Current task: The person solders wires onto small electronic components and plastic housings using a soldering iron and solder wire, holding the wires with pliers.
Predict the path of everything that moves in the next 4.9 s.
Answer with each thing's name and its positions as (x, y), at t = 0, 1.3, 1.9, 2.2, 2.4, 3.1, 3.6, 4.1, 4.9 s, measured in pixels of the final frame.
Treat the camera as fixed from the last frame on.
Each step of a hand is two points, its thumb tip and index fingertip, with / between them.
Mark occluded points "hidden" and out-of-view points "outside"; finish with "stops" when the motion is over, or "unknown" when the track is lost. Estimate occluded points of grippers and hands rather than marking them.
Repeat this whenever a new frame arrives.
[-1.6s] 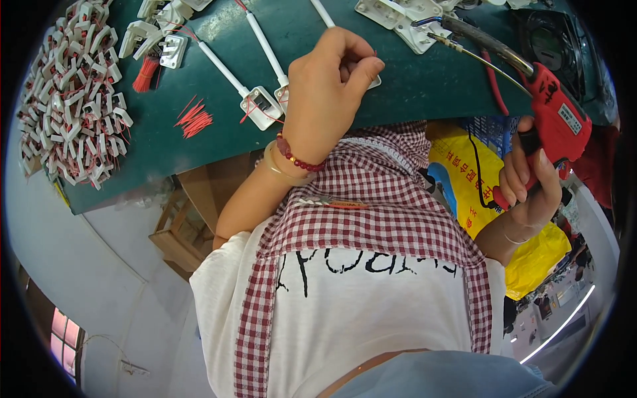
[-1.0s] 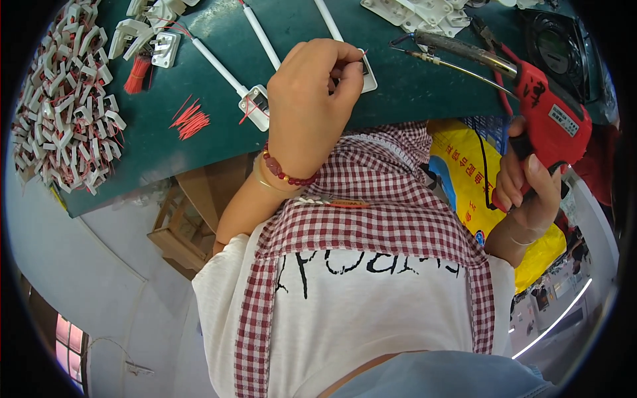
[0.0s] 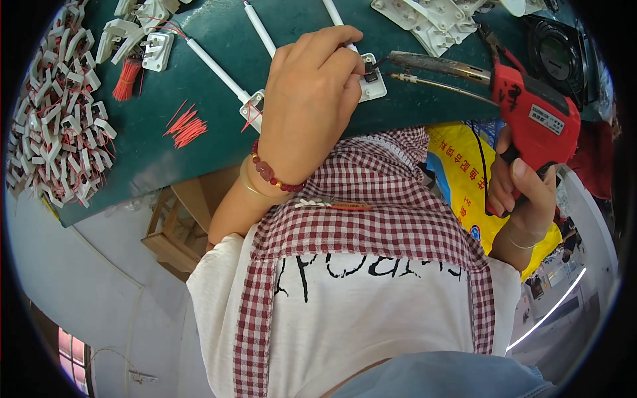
red soldering gun: (532, 113) (547, 116) (549, 112) (547, 109) (547, 102) (496, 98) (473, 88) (461, 88) (472, 82)
short red wire: hidden hidden (193, 89) (188, 89) (194, 89) (269, 101) hidden hidden hidden
left hand: (347, 74)/(355, 69) (218, 85)/(211, 71) (188, 96)/(182, 91) (186, 94)/(182, 92) (190, 91)/(189, 91) (263, 103)/(256, 102) (270, 109)/(267, 107) stops
right hand: (520, 159)/(500, 140) (537, 155)/(515, 123) (537, 156)/(514, 122) (533, 156)/(509, 119) (534, 154)/(510, 117) (488, 161)/(461, 121) (463, 151)/(444, 120) (454, 153)/(438, 129) (466, 148)/(443, 118)

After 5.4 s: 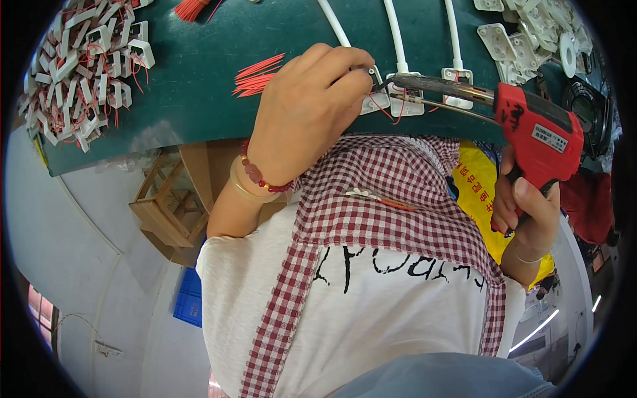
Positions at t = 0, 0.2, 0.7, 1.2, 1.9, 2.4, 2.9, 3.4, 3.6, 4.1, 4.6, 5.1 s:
red soldering gun: (533, 129) (539, 128) (549, 128) (555, 134) (558, 144) (561, 145) (557, 140) (546, 142) (547, 143) (545, 146) (553, 147) (550, 147)
short red wire: hidden hidden hidden hidden (338, 85) (314, 81) (307, 83) (298, 86) stops
left hand: (352, 90)/(359, 85) (353, 90)/(360, 85) (355, 88)/(360, 84) (352, 89)/(358, 84) (323, 90)/(338, 80) (306, 79)/(308, 72) (367, 84)/(369, 78) (387, 89)/(390, 89) (385, 91)/(391, 91) (386, 92)/(393, 93) (382, 93)/(390, 92) (381, 90)/(388, 88)
right hand: (524, 178)/(504, 159) (527, 178)/(509, 157) (536, 178)/(512, 147) (542, 181)/(518, 149) (546, 185)/(522, 151) (547, 184)/(524, 152) (546, 182)/(523, 150) (536, 184)/(515, 160) (536, 186)/(516, 164) (536, 190)/(517, 169) (542, 188)/(519, 159) (541, 186)/(518, 160)

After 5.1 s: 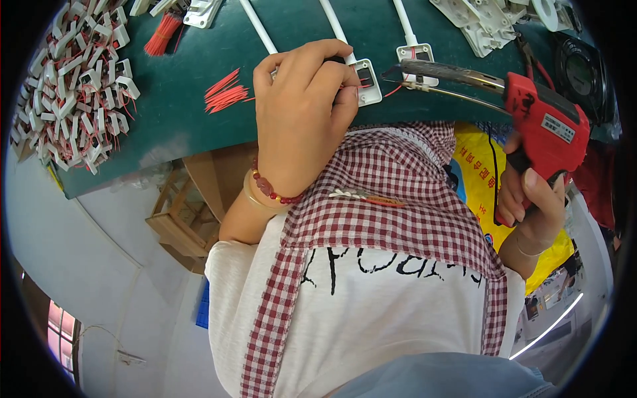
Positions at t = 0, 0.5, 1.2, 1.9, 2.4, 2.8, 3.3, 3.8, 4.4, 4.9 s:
red soldering gun: (543, 118) (533, 115) (529, 112) (542, 113) (547, 114) (574, 131) (569, 132) (559, 128) stops
left hand: (342, 86)/(346, 83) (344, 87)/(348, 84) (343, 86)/(348, 83) (344, 86)/(348, 83) (342, 85)/(349, 79) (392, 68)/(391, 63) (410, 65)/(411, 63) stops
right hand: (536, 166)/(510, 139) (526, 165)/(500, 147) (525, 164)/(501, 147) (536, 161)/(509, 133) (542, 161)/(515, 133) (561, 173)/(539, 139) (558, 171)/(537, 140) (550, 167)/(529, 144) (547, 171)/(528, 150) (552, 167)/(529, 141)

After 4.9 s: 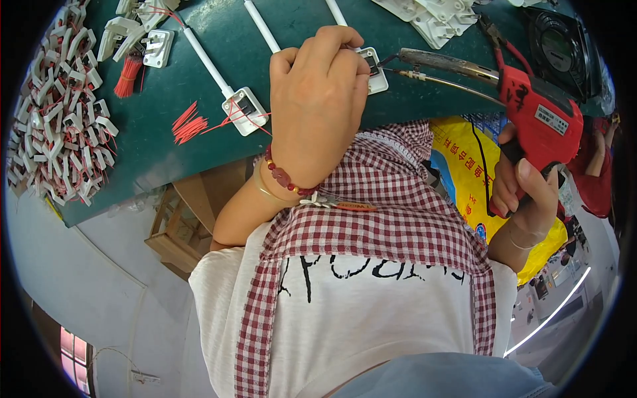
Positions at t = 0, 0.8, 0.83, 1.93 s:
red soldering gun: (536, 112) (550, 121) stops
white plastic housing with tube: (369, 72) (360, 73) (360, 72) (311, 82)
left hand: (359, 71)/(358, 69) (355, 95)/(357, 49) (355, 96)/(358, 48) (324, 106)/(294, 48)
right hand: (528, 158)/(502, 131) (539, 161)/(513, 130) (538, 161)/(512, 129) (542, 166)/(521, 135)

